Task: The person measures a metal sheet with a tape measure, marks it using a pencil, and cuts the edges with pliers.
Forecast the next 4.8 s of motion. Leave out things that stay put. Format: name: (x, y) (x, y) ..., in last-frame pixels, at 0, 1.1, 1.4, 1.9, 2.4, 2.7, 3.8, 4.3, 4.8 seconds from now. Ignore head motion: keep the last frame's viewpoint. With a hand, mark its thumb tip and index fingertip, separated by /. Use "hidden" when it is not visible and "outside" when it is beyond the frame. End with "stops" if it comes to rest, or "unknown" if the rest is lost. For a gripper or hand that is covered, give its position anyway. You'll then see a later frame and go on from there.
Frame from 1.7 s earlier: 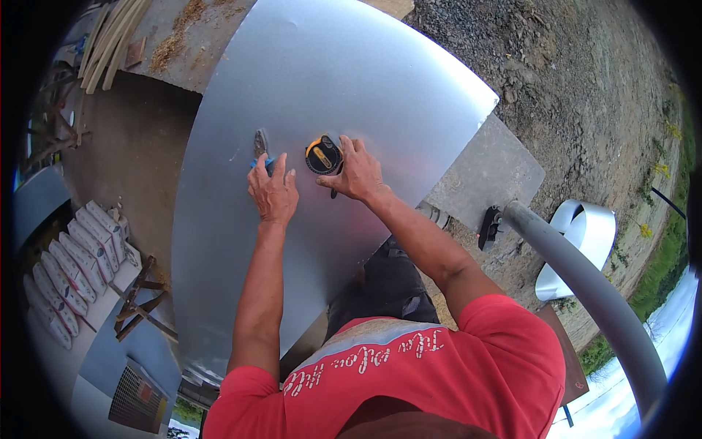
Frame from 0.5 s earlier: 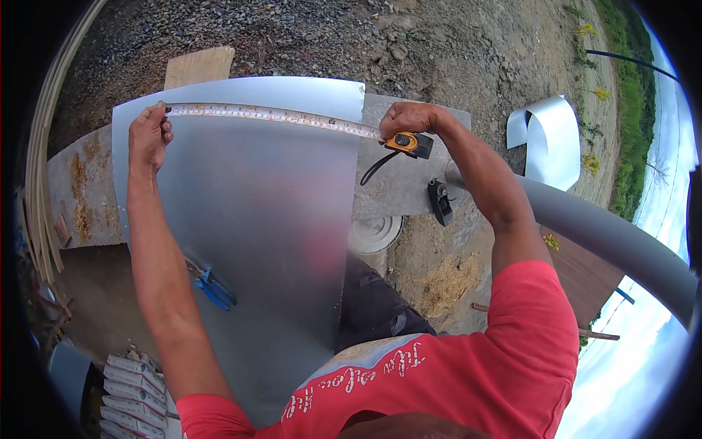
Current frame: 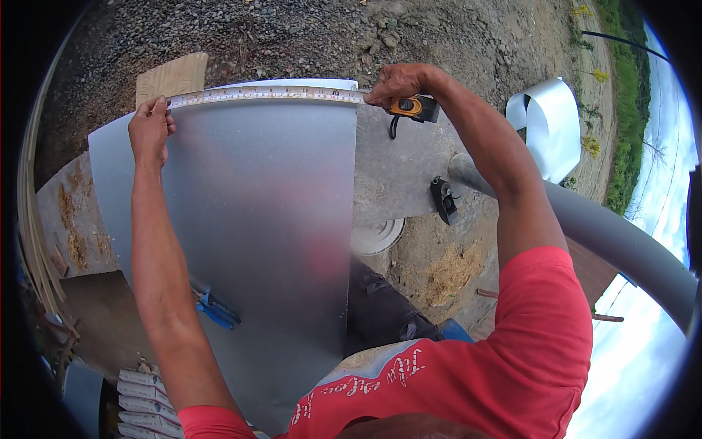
black and yellow tape measure: (415, 108) (411, 112) (415, 112) (412, 111) (416, 111) (417, 113) (419, 111) (412, 179) (405, 181)
yellow pencil: hidden hidden hidden hidden hidden (160, 132) (182, 113) (118, 424) hidden
left hand: (164, 98)/(168, 102) (195, 92)/(183, 97) (184, 118)/(168, 116) (97, 351)/(65, 276) (63, 354)/(57, 325) (152, 140)/(156, 137) (169, 109)/(170, 110) unknown
right hand: (370, 106)/(382, 107) (367, 90)/(356, 92) (371, 90)/(357, 89) (370, 90)/(357, 89) (367, 90)/(353, 90) (374, 92)/(361, 93) (375, 90)/(363, 91) (421, 134)/(418, 144) (421, 158)/(426, 159)

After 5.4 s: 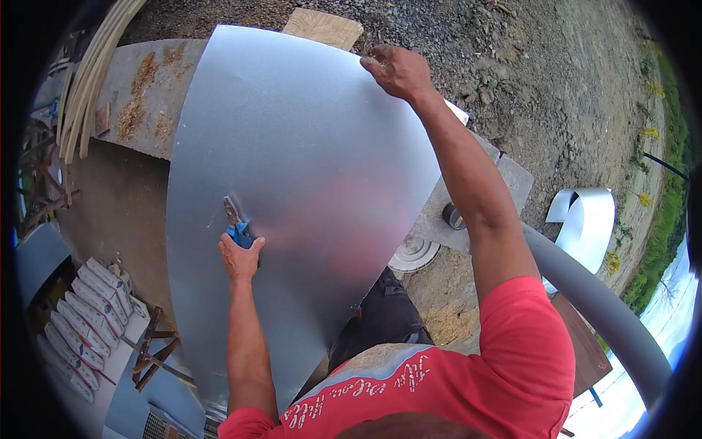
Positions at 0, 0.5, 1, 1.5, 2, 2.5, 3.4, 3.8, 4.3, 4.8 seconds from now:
blue-handled pliers: (238, 226) (237, 229) (242, 230) (243, 229) (251, 190) (274, 106) (299, 43) (297, 33) (302, 59) (298, 48)
left hand: (260, 240)/(231, 237) (261, 242)/(231, 239) (266, 245)/(236, 240) (265, 246)/(236, 240) (269, 215)/(252, 202) (289, 142)/(269, 131) (301, 84)/(279, 66) (311, 79)/(283, 60) (298, 97)/(281, 78) (297, 86)/(279, 71)
right hand: (372, 63)/(378, 57) (352, 59)/(343, 55) (360, 62)/(349, 55) (378, 45)/(378, 37) (338, 44)/(331, 39) (316, 45)/(310, 40) (318, 50)/(312, 45) (321, 53)/(318, 42) (332, 62)/(352, 63) (332, 63)/(353, 60)

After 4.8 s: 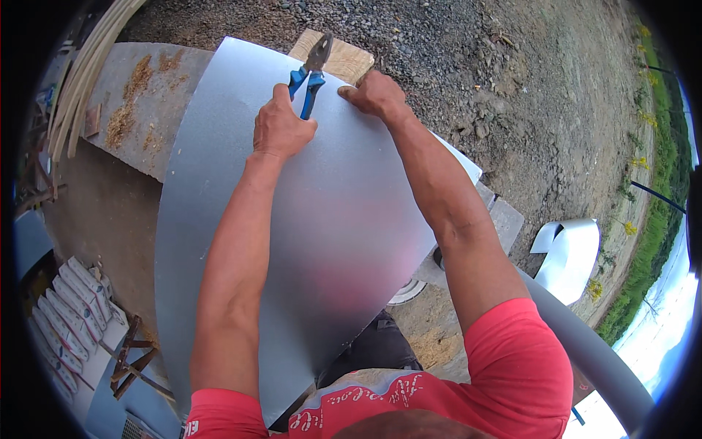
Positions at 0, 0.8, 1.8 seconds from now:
blue-handled pliers: (310, 75) (258, 290) outside
left hand: (306, 118)/(288, 99) (266, 320)/(253, 307) outside/(314, 435)
right hand: (343, 94)/(364, 92) (401, 281)/(396, 279) (341, 392)/(329, 382)

